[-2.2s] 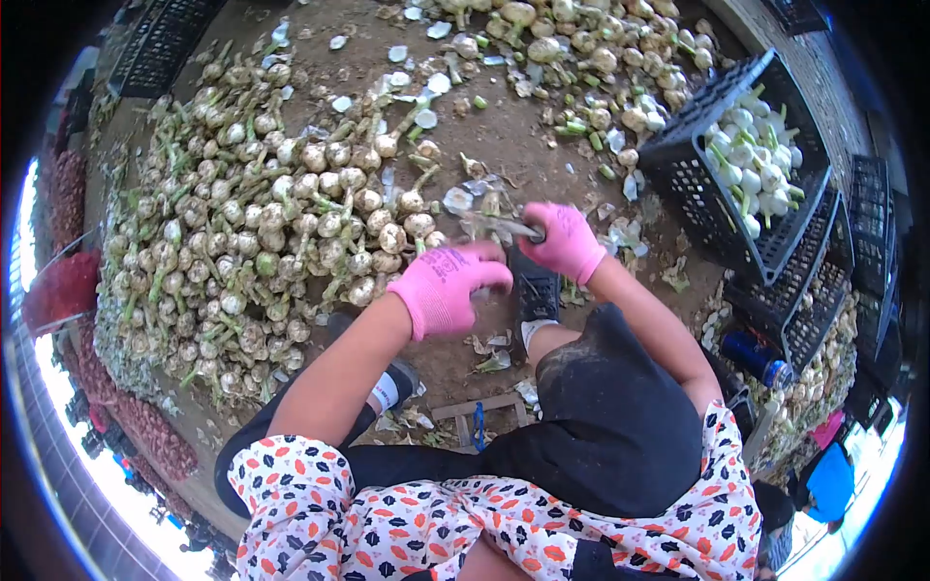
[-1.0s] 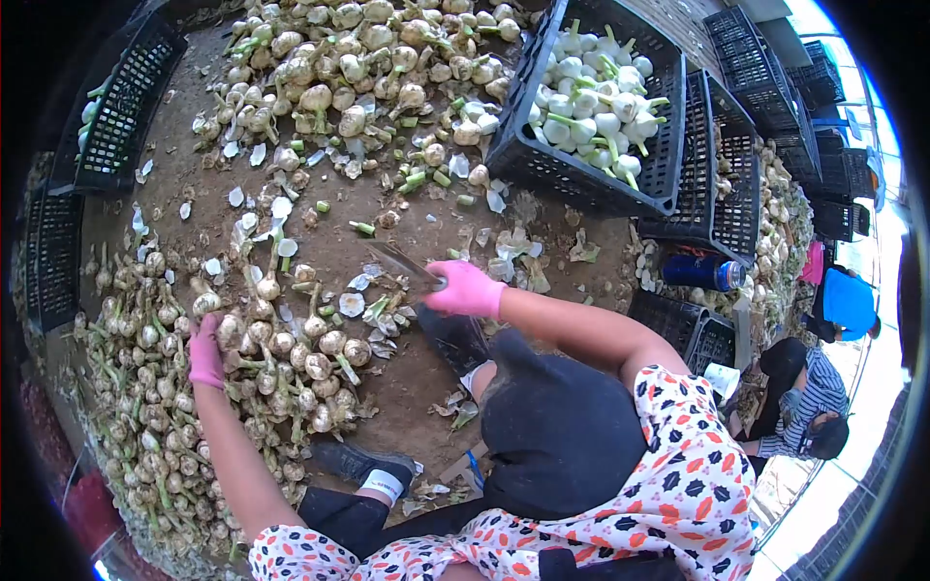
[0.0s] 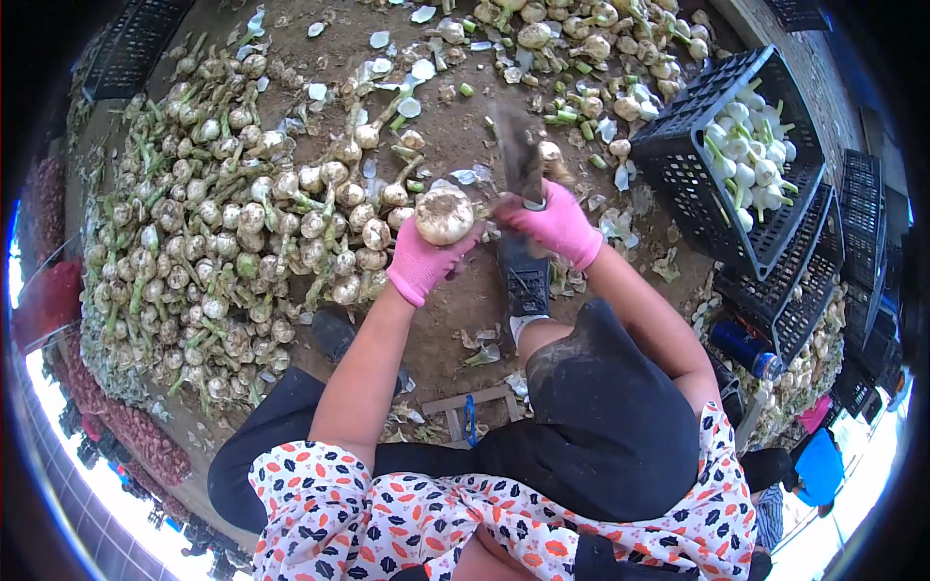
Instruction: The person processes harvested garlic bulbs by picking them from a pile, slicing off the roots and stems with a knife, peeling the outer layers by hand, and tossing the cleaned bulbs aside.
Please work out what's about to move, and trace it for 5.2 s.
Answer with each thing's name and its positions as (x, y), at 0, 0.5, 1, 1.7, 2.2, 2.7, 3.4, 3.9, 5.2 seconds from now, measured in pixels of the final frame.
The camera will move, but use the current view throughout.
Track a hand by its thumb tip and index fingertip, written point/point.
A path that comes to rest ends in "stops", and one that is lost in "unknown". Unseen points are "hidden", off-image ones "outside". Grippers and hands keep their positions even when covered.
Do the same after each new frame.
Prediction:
steel cleaver: (519, 157) (452, 282) (526, 187) (624, 153) (559, 137) (566, 143) (450, 266) (528, 179) (530, 185)
large garlic bulb: (443, 215) (457, 227) (455, 249) (475, 72) hidden hidden hidden hidden hidden
garlic bulb with dry stem: (549, 154) (549, 154) (549, 154) (549, 154) (536, 166) (487, 178) (458, 212) (452, 245) hidden
left hand: (480, 240)/(464, 210) (473, 243)/(466, 222) (476, 289)/(475, 241) (458, 113)/(421, 51) (554, 181)/(528, 192) (510, 205)/(494, 177) (471, 220)/(473, 209) (466, 258)/(483, 232) (380, 157)/(357, 137)
right hand: (503, 210)/(504, 203) (510, 269)/(506, 243) (552, 213)/(564, 200) (590, 188)/(593, 190) (545, 174)/(556, 161) (524, 195)/(521, 178) (508, 245)/(506, 222) (530, 202)/(541, 191) (529, 226)/(537, 217)

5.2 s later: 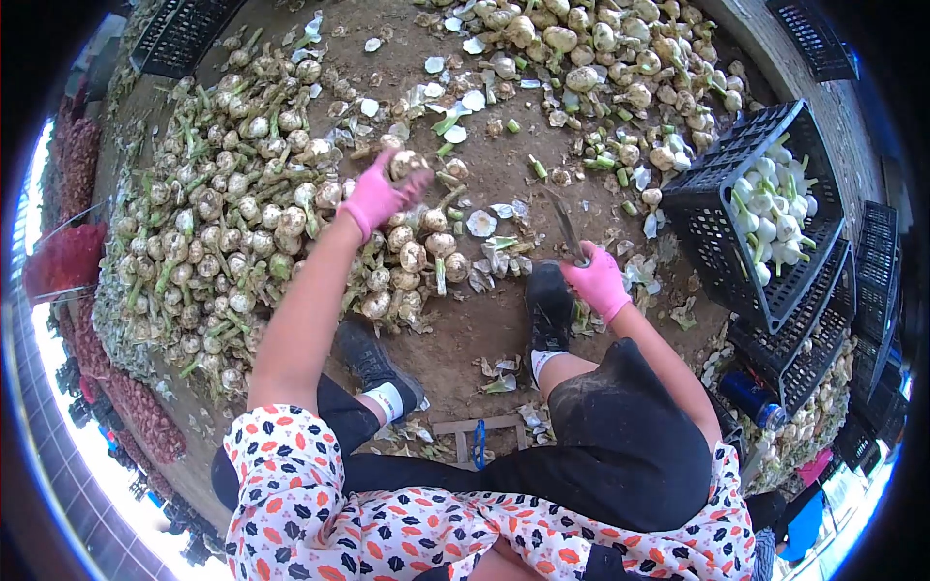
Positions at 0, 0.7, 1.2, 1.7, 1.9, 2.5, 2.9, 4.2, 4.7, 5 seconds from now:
steel cleaver: (565, 227) (484, 297) (482, 318) (572, 233) (575, 249) (575, 235) (558, 230) (573, 216) (564, 225) (560, 230)
garlic bulb: (407, 167) (488, 242) (487, 268) (503, 293) (498, 269) hidden hidden hidden hidden hidden
garlic bulb: hidden (379, 194) (379, 194) (379, 194) (379, 194) (377, 193) (405, 180) (493, 263) (511, 100) hidden
left hand: (428, 183)/(406, 160) (504, 274)/(508, 257) (496, 300)/(507, 286) (505, 315)/(514, 297) (481, 309)/(506, 307) (386, 195)/(363, 201) (407, 202)/(397, 174) (482, 293)/(508, 284) (444, 169)/(426, 105) (363, 201)/(365, 166)
right hand: (561, 266)/(569, 257) (538, 291)/(537, 267) (537, 302)/(530, 279) (570, 257)/(579, 247) (560, 266)/(571, 260) (567, 269)/(571, 268) (559, 265)/(564, 257) (574, 251)/(582, 244) (563, 263)/(572, 250) (560, 262)/(568, 247)

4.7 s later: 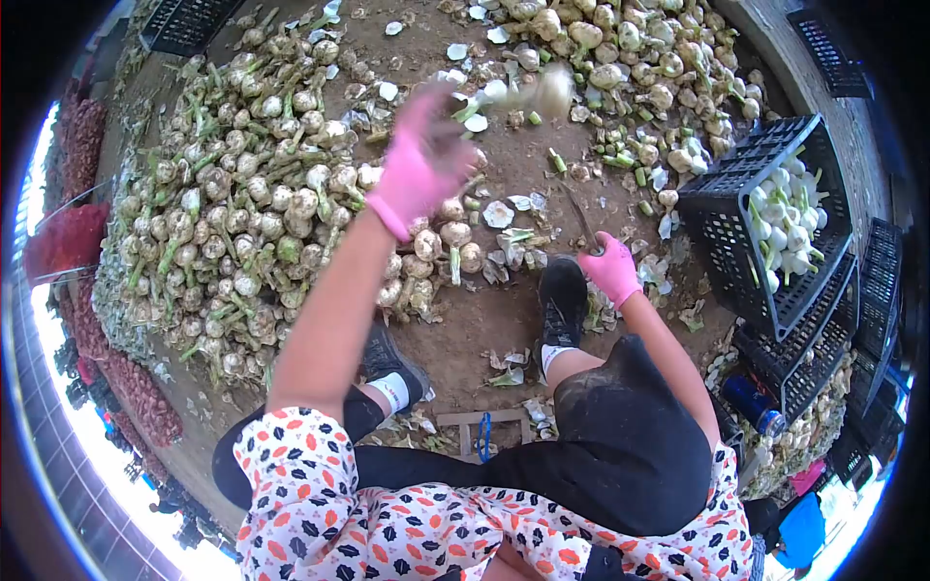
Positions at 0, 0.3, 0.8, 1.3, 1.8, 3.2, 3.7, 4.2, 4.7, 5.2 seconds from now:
steel cleaver: (581, 221) (579, 226) (574, 200) (525, 274) (599, 207) (567, 230) (502, 281) (591, 222) (587, 220) (593, 229)
garlic bulb: hidden hidden (529, 253) (502, 245) (517, 288) hidden hidden hidden hidden hidden
garlic bulb: hidden hidden (372, 173) (372, 173) (372, 173) (425, 173) (517, 236) (525, 257) (502, 321) hidden
garlic bulb: hidden hidden (406, 198) (406, 198) (406, 198) (406, 198) (406, 198) (406, 198) (406, 198) (419, 145)
left hand: (471, 157)/(456, 90) (378, 186)/(382, 151) (529, 274)/(519, 233) (514, 252)/(528, 254) (529, 312)/(539, 285) (448, 181)/(430, 162) (533, 256)/(529, 241) (534, 285)/(535, 250) (489, 336)/(506, 340) (403, 166)/(410, 131)
right hand: (580, 259)/(588, 246) (577, 257)/(585, 243) (551, 240)/(537, 243) (557, 278)/(565, 258) (620, 235)/(628, 230) (573, 265)/(583, 258) (554, 280)/(557, 257) (598, 248)/(608, 244) (582, 253)/(590, 242) (588, 265)/(601, 257)

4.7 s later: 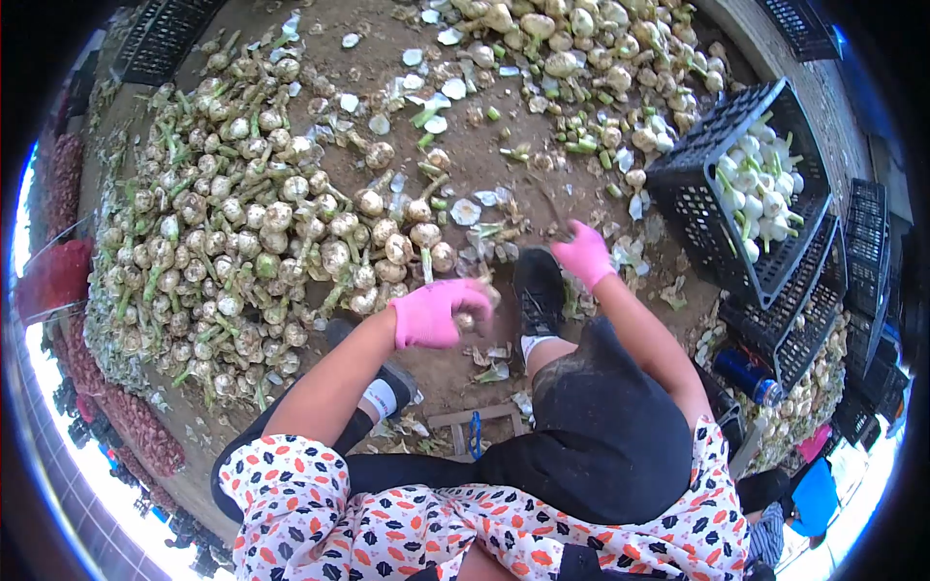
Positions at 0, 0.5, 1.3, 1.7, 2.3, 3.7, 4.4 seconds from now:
steel cleaver: (554, 208) (561, 217) (467, 264) (510, 196) (518, 237) (520, 225) (532, 171)
garlic bulb: (369, 202) (380, 151) (478, 215) (477, 252) (483, 289) hidden hidden
garlic bulb with long green stem: hidden hidden hidden hidden hidden (374, 130) (439, 83)
left hand: (462, 330)/(478, 333) (368, 174)/(373, 140) (496, 238)/(483, 221) (486, 265)/(482, 246) (470, 315)/(493, 311) (347, 187)/(337, 169) (488, 255)/(478, 190)
right hand: (552, 241)/(560, 230) (560, 253)/(572, 243) (522, 263)/(524, 238) (555, 222)/(561, 208) (532, 246)/(535, 229) (529, 260)/(536, 254) (509, 215)/(496, 217)

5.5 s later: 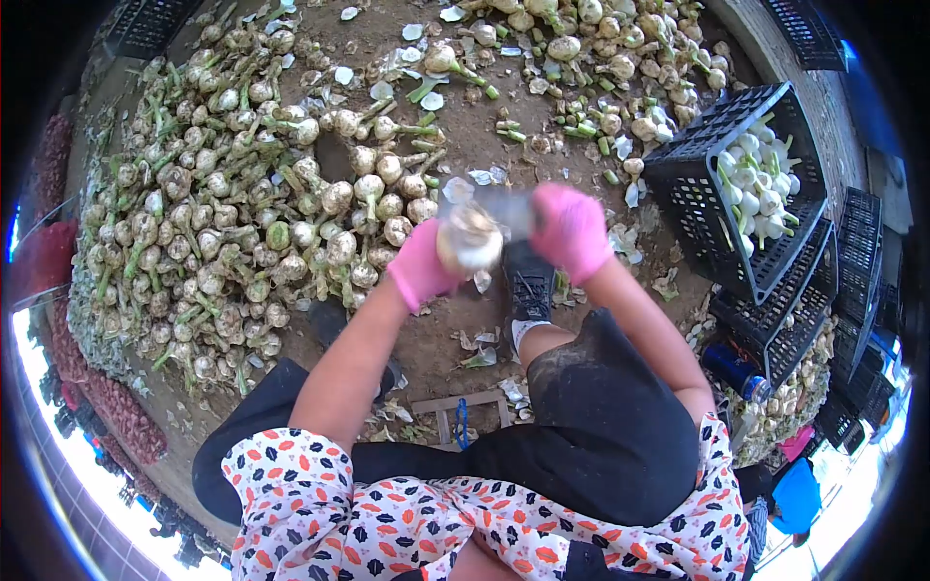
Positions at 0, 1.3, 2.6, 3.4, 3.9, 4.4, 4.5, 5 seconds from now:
steel cleaver: (501, 214) (566, 187) (504, 206) (514, 206) (565, 182) (542, 174) (549, 169) (565, 168)
garlic bulb: (337, 198) (335, 192) (464, 229) (480, 244) hidden hidden hidden hidden
garlic bulb: hidden hidden hidden hidden hidden (451, 184) (486, 195) (489, 226)
left hand: (476, 260)/(489, 236) (323, 192)/(348, 161) (470, 253)/(477, 231) (466, 276)/(489, 269) (383, 150)/(371, 130) (472, 186)/(443, 166) (489, 197)/(463, 173) (501, 244)/(491, 211)
right hand: (543, 216)/(548, 203) (560, 232)/(562, 226) (546, 222)/(552, 206) (528, 223)/(537, 208) (557, 225)/(562, 220) (511, 222)/(512, 201) (505, 215)/(506, 191) (529, 218)/(530, 215)

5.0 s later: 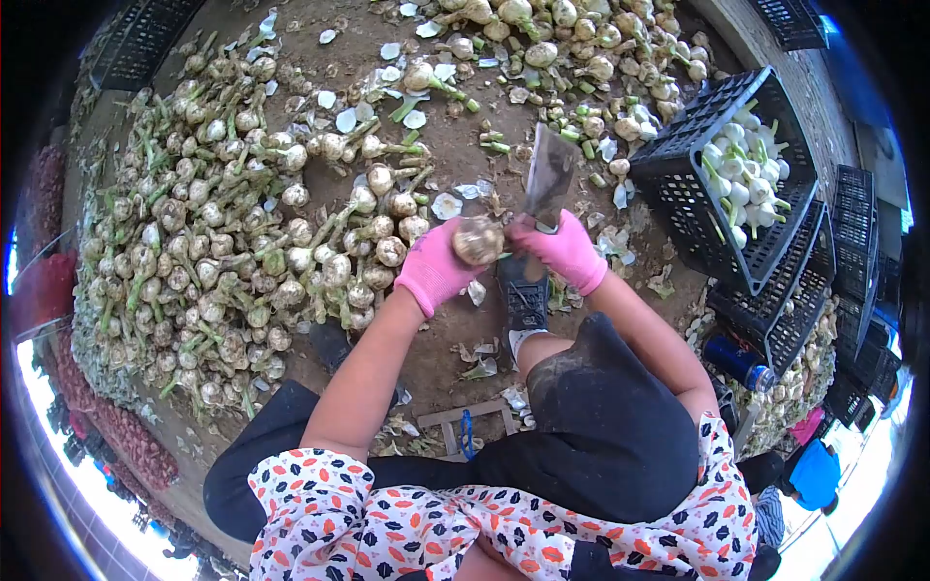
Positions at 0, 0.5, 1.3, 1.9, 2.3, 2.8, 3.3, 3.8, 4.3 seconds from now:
steel cleaver: (548, 177) (457, 291) (458, 304) (520, 209) (553, 178) (540, 223) (549, 210) (527, 206) (450, 270)
garlic bulb: (477, 241) (462, 240) (461, 256) (465, 261) (499, 238) (468, 292) hidden hidden hidden
garlic bulb: (295, 195) (295, 195) (295, 195) (295, 195) (295, 195) (295, 195) (322, 177) (360, 156) (463, 221)
left hand: (489, 259)/(478, 226) (475, 259)/(473, 249) (471, 267)/(472, 261) (483, 286)/(481, 268) (510, 281)/(486, 213) (488, 297)/(464, 269) (295, 175)/(295, 141) (391, 174)/(360, 139) (472, 228)/(472, 219)
right hand: (515, 230)/(516, 226) (509, 281)/(504, 254) (512, 287)/(502, 259) (516, 248)/(524, 233) (509, 236)/(509, 227) (533, 243)/(545, 233) (545, 246)/(554, 243) (525, 238)/(537, 231) (502, 261)/(502, 233)

